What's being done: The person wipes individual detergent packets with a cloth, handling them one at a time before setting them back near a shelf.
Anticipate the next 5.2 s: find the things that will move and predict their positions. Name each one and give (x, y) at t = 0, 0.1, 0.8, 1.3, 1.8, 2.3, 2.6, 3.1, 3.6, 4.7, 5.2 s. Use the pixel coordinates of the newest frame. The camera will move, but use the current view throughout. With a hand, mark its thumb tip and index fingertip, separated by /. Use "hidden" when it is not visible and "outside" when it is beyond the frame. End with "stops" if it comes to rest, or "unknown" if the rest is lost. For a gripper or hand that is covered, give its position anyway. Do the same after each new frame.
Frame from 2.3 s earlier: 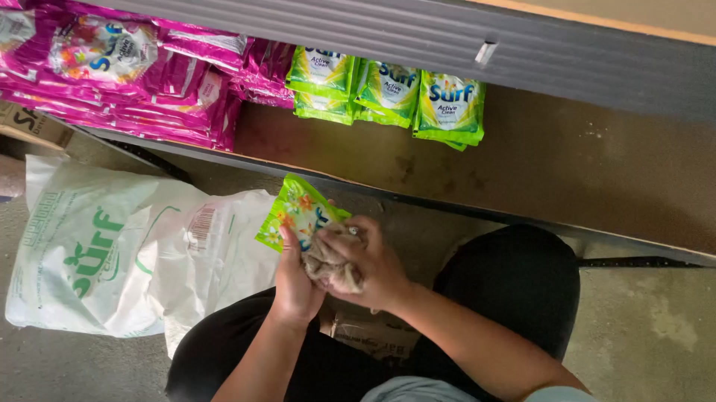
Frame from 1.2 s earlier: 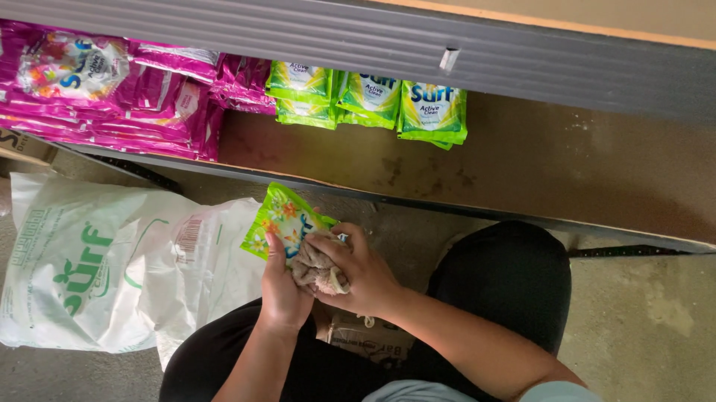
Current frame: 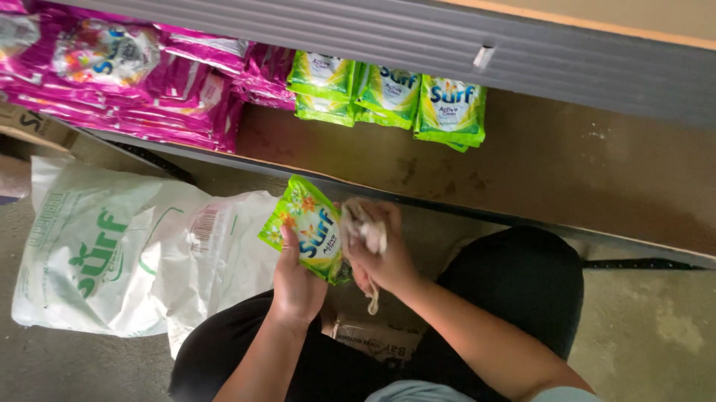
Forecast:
bunch of green Surf detergent packets: (308, 228) (306, 230) (302, 232) (319, 223) (306, 232) (324, 230) (365, 236) (355, 223) (348, 247) (348, 216) (347, 219)
beige wiping cloth: (362, 234) (352, 257) (351, 253) (349, 255) (358, 244) (385, 244) (410, 237) (416, 234) (386, 220) (357, 256) (356, 269)
left hand: (279, 225)/(321, 205) (274, 229)/(319, 205) (274, 233)/(315, 205) (301, 232)/(350, 217) (276, 228)/(319, 207) (295, 226)/(337, 204) (368, 272)/(379, 240) (347, 242)/(371, 235) (323, 224)/(373, 233) (311, 233)/(362, 227) (304, 228)/(357, 220)
right hand: (348, 241)/(355, 210) (334, 276)/(342, 238) (335, 276)/(344, 229) (338, 273)/(343, 227) (336, 256)/(344, 213) (367, 237)/(371, 207) (391, 225)/(395, 222) (404, 221)/(404, 211) (365, 227)/(376, 191) (357, 268)/(347, 234) (358, 280)/(347, 241)

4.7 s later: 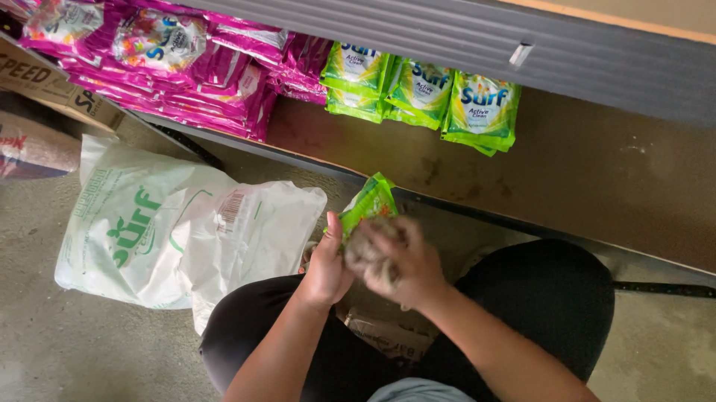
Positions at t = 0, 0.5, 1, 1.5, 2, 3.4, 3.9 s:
bunch of green Surf detergent packets: (368, 209) (367, 211) (371, 228) (367, 226) (376, 219) (345, 217) (372, 229)
beige wiping cloth: (374, 249) (372, 261) (401, 223) (397, 227) (390, 236) (438, 228) (432, 238)
left hand: (331, 222)/(381, 220) (325, 216)/(377, 213) (351, 219)/(395, 221) (342, 214)/(393, 207) (331, 222)/(400, 217) (262, 220)/(341, 189) (322, 221)/(382, 204)
right hand: (372, 261)/(366, 226) (373, 273)/(365, 233) (374, 237)/(391, 195) (377, 237)/(393, 199) (369, 255)/(377, 213) (453, 211)/(422, 168) (403, 227)/(414, 221)

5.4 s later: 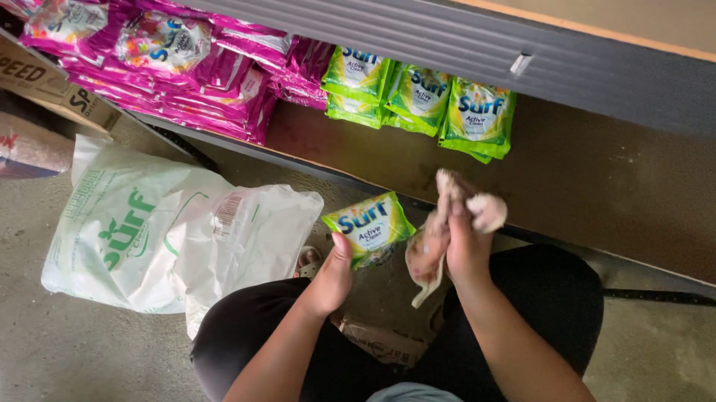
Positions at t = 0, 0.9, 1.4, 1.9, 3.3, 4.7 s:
bunch of green Surf detergent packets: (368, 228) (376, 232) (357, 231) (370, 211) (353, 218) (340, 211)
beige wiping cloth: (445, 229) (444, 224) (399, 223) (386, 242) (402, 226) (375, 265)
left hand: (336, 233)/(379, 222) (389, 283)/(393, 245) (336, 212)/(383, 217) (334, 223)/(396, 212) (290, 213)/(366, 196) (273, 243)/(350, 199)
right hand: (454, 203)/(454, 204) (423, 197)/(429, 187) (383, 233)/(394, 200) (364, 254)/(379, 217) (390, 237)/(398, 203) (366, 280)/(366, 245)

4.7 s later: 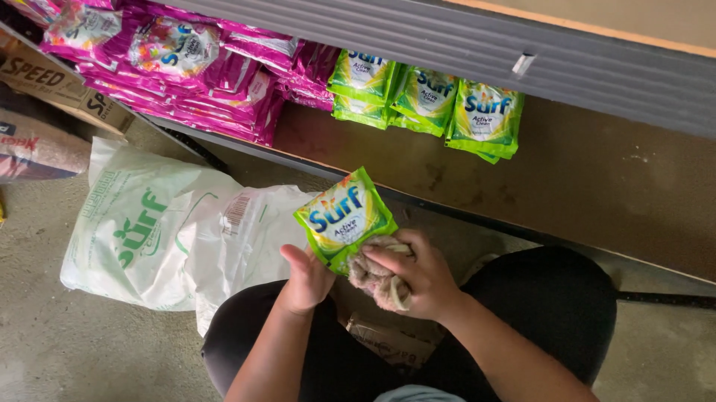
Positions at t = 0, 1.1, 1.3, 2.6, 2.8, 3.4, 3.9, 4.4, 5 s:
bunch of green Surf detergent packets: (343, 219) (350, 217) (348, 225) (359, 220) (354, 218) (353, 222) (368, 226) (387, 219) (393, 236)
beige wiping cloth: (379, 271) (370, 268) (402, 231) (387, 258) (383, 258) (394, 235) (410, 229) (411, 263) (441, 251)
left hand: (277, 252)/(353, 207) (293, 230)/(361, 201) (297, 233)/(361, 202) (315, 222)/(374, 206) (317, 224)/(374, 209) (317, 228)/(374, 206) (344, 233)/(393, 214) (347, 228)/(394, 204) (384, 258)/(407, 224)
right hand: (371, 287)/(369, 252) (359, 284)/(358, 251) (383, 251)/(389, 219) (365, 267)/(396, 265) (359, 273)/(389, 252) (392, 235)/(391, 225) (382, 238)/(399, 214) (393, 276)/(404, 247) (429, 248)/(433, 218)

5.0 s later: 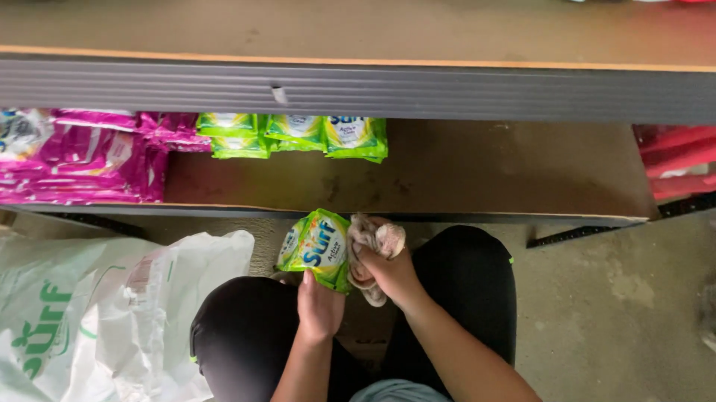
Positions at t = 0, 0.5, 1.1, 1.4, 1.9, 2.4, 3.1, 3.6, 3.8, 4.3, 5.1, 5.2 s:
bunch of green Surf detergent packets: (317, 248) (364, 256) (349, 260) (330, 251) (320, 270) (322, 270) (328, 269) (329, 259) (322, 263) (318, 267) (306, 273) (313, 275)
beige wiping cloth: (373, 251) (416, 254) (410, 249) (345, 286) (361, 266) (363, 275) (366, 265) (338, 302) (356, 266) (356, 280) (357, 262) (359, 264)
left hand: (310, 271)/(330, 233) (347, 269)/(376, 249) (302, 278)/(370, 265) (272, 285)/(347, 252) (269, 305)/(337, 246) (272, 309)/(330, 259) (293, 302)/(339, 253) (273, 295)/(349, 277) (264, 295)/(328, 249) (269, 322)/(328, 257) (256, 336)/(313, 251) (264, 331)/(322, 253)
right hand: (360, 251)/(360, 222) (421, 247)/(407, 236) (395, 237)/(394, 237) (337, 308)/(338, 271) (363, 283)/(356, 250) (348, 284)/(353, 259) (359, 283)/(358, 250) (334, 317)/(325, 284) (349, 287)/(343, 254) (342, 297)/(345, 266) (351, 284)/(349, 246) (355, 283)/(353, 248)

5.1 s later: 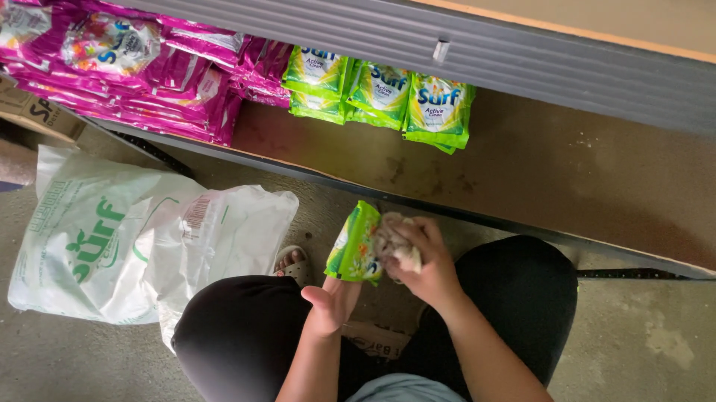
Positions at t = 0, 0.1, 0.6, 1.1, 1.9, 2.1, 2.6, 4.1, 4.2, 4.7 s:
bunch of green Surf detergent packets: (356, 242) (362, 245) (364, 242) (369, 250) (354, 241) (366, 243) (363, 237) (332, 229) (344, 237) (336, 233)
beige wiping cloth: (396, 242) (400, 244) (389, 261) (428, 259) (390, 266) (395, 247) (387, 268) (351, 229) (368, 210) (362, 245)
left hand: (303, 295)/(362, 223) (310, 292)/(370, 226) (337, 283)/(369, 229) (365, 283)/(370, 243) (372, 283)/(382, 244) (369, 297)/(381, 250) (355, 306)/(375, 222) (320, 233)/(344, 212) (318, 233)/(346, 211) (318, 240)/(348, 218)
right hand: (385, 264)/(391, 225) (391, 263)/(396, 228) (378, 284)/(378, 246) (409, 266)/(409, 232) (382, 280)/(377, 244) (391, 263)/(389, 232) (372, 284)/(368, 250) (341, 244)/(350, 217) (356, 222)/(358, 194) (358, 267)/(346, 234)

